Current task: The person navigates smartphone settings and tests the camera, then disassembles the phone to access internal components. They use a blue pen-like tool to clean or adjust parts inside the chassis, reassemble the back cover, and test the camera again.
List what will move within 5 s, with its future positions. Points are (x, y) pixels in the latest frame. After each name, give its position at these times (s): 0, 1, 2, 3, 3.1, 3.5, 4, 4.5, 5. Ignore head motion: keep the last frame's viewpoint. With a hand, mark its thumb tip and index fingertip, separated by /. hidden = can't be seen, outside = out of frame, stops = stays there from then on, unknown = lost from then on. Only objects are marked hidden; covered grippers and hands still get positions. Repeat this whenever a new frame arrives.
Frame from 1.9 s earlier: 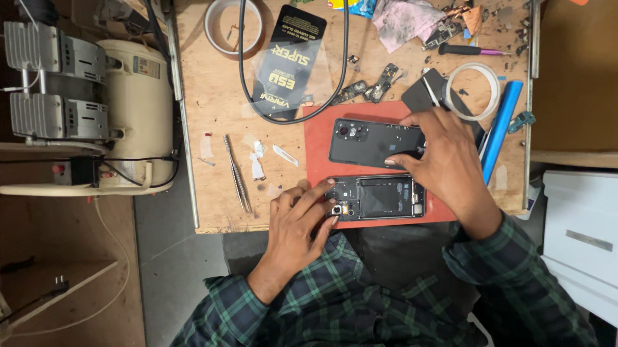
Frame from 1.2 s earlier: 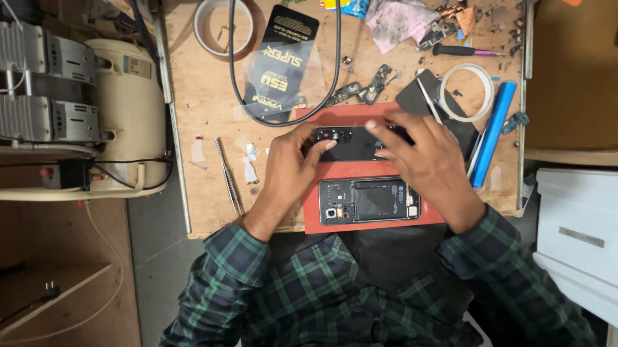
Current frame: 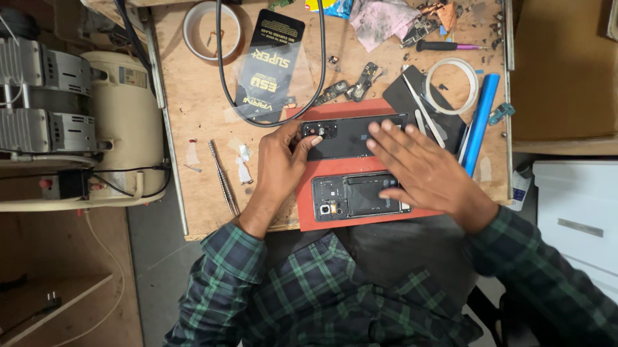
phone back cover: (353, 137) (352, 133) (358, 163) (362, 196) (361, 196) (361, 194) (362, 197) (401, 119) (368, 118)
left hand: (318, 137)/(307, 133) (316, 135)/(306, 135) (318, 171)/(317, 161) (325, 232)/(322, 174) (326, 228)/(323, 175) (324, 224)/(322, 173) (324, 226)/(321, 173) (315, 224)/(313, 179) (285, 176)/(284, 161)
right hand: (379, 192)/(373, 139) (400, 207)/(388, 159) (409, 183)/(405, 139) (377, 223)/(360, 199) (375, 223)/(359, 199) (375, 221)/(360, 197) (379, 220)/(363, 198) (423, 122)/(414, 115) (382, 109)/(378, 92)

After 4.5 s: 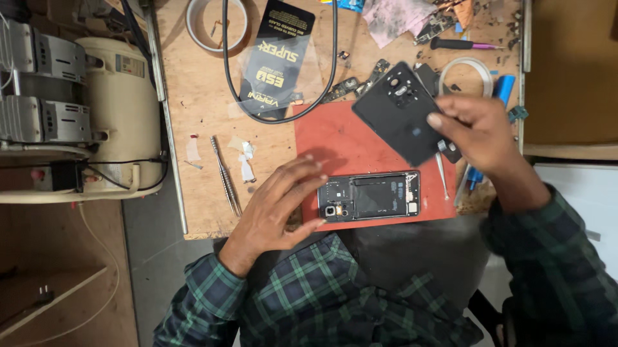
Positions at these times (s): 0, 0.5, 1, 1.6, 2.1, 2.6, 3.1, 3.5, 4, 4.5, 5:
phone back cover: (409, 118) (377, 116) stops
left hand: (320, 223)/(320, 177) (291, 174)/(290, 158) (282, 163)/(284, 154) (333, 229)/(341, 198) (322, 237)/(329, 220) (327, 234)/(322, 230) (311, 245)/(322, 235) (314, 244)/(322, 234) (319, 242)/(338, 221) (316, 248)/(339, 217) (318, 241)/(327, 217)
right hand: (434, 121)/(424, 114) (393, 107)/(389, 89) (431, 159)/(434, 153) (375, 223)/(360, 209) (365, 230)/(353, 216) (360, 239)/(356, 230) (362, 226)/(355, 216) (352, 219)/(344, 207) (370, 209)/(359, 196) (365, 230)/(355, 215) (365, 232)/(358, 218)

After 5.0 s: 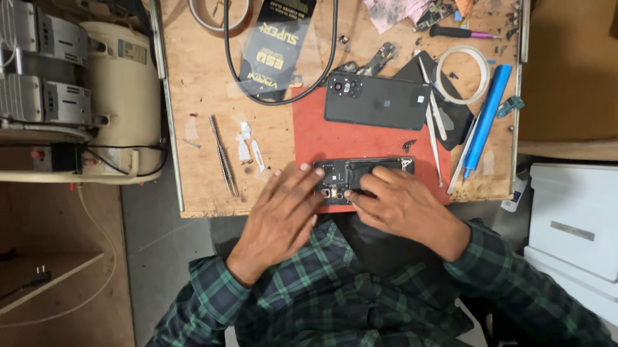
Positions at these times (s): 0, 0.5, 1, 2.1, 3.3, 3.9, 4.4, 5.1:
blue pen-like screwdriver: (488, 119) (488, 119) (488, 119) (488, 119) (472, 123) (475, 120) (423, 134) (414, 171)
left hand: (311, 218)/(321, 194) (310, 213)/(316, 179) (313, 222)/(323, 180) (313, 217)/(315, 176) (318, 211)/(316, 171) (330, 200)/(331, 172) (337, 193)/(334, 187) (337, 190)/(333, 186)
right hand: (358, 211)/(351, 196) (358, 211)/(352, 196) (344, 222)/(339, 203) (404, 168)/(402, 156) (438, 140)/(461, 113) (439, 139)/(463, 109) (390, 156)/(412, 123) (380, 184)/(398, 152)

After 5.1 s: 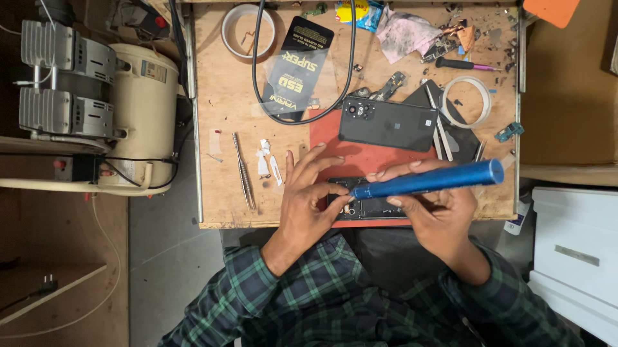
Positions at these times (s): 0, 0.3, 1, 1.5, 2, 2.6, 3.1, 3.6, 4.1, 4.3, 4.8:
blue pen-like screwdriver: (427, 181) (441, 166) (417, 164) (400, 180) (393, 186) (394, 201) (479, 138) (437, 155) (424, 178) (423, 182) (429, 194)
left hand: (352, 200)/(348, 196) (355, 215)/(347, 187) (354, 216)/(352, 191) (355, 218)/(352, 193) (350, 219)/(352, 192) (355, 222)/(352, 194) (359, 224)/(355, 188) (357, 220)/(355, 193) (354, 208)/(352, 189) stops
right hand: (394, 194)/(412, 164) (408, 183)/(468, 134) (396, 183)/(481, 138) (382, 192)/(428, 167) (375, 194)/(403, 183) (376, 202)/(394, 205) (459, 143)/(537, 114) (426, 164)/(475, 130) (413, 186)/(478, 149) (414, 192)/(477, 154) (417, 201)/(491, 167)

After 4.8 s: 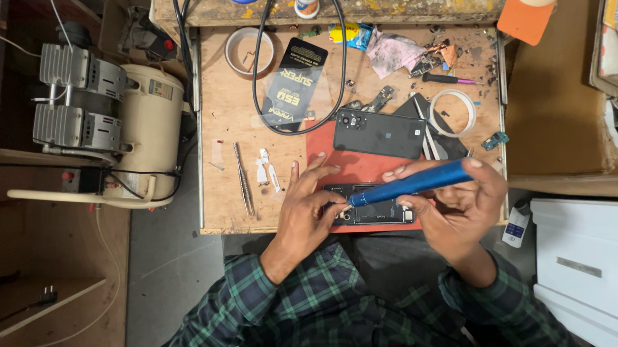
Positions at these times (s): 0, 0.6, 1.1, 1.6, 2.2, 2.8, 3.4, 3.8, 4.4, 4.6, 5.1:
blue pen-like screwdriver: (409, 184) (403, 187) (388, 189) (384, 210) (385, 211) (437, 159) (436, 161) (417, 178) (410, 190) (403, 198) (400, 210)
left hand: (343, 209)/(342, 206) (340, 212)/(345, 194) (336, 208)/(343, 193) (336, 209)/(343, 194) (337, 216)/(345, 201) (343, 227)/(345, 203) (344, 216)/(343, 196) (347, 217)/(345, 205) (343, 218)/(341, 210) (342, 220)/(341, 212) (335, 228)/(338, 188)
right hand: (404, 197)/(464, 159) (397, 198)/(435, 163) (383, 201)/(409, 165) (371, 218)/(400, 198) (370, 222)/(395, 206) (426, 167)/(484, 133) (426, 167)/(486, 132) (413, 182)/(470, 142) (402, 199)/(458, 156) (393, 209)/(444, 171) (392, 221)/(425, 188)

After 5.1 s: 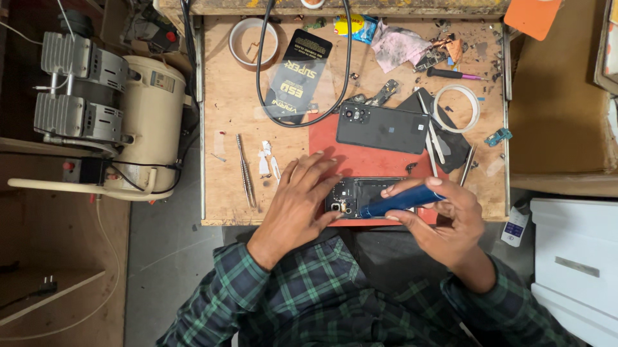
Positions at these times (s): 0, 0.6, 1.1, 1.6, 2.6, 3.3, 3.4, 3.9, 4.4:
blue pen-like screwdriver: (402, 200) (387, 219) (381, 223) (381, 229) (443, 157) (404, 184) (402, 187) (396, 191) (381, 206)
left hand: (336, 219)/(339, 179) (333, 231)/(339, 176) (330, 229)/(334, 173) (329, 228)/(331, 173) (342, 220)/(343, 182) (336, 208)/(333, 203) (337, 208)/(333, 203) (328, 199)/(333, 177) (333, 217)/(334, 172)
right hand: (394, 212)/(428, 178) (372, 233)/(406, 211) (365, 237)/(395, 222) (364, 239)/(384, 234) (438, 160)/(503, 127) (399, 192)/(457, 154) (395, 197)/(454, 161) (382, 204)/(427, 170) (357, 217)/(389, 198)

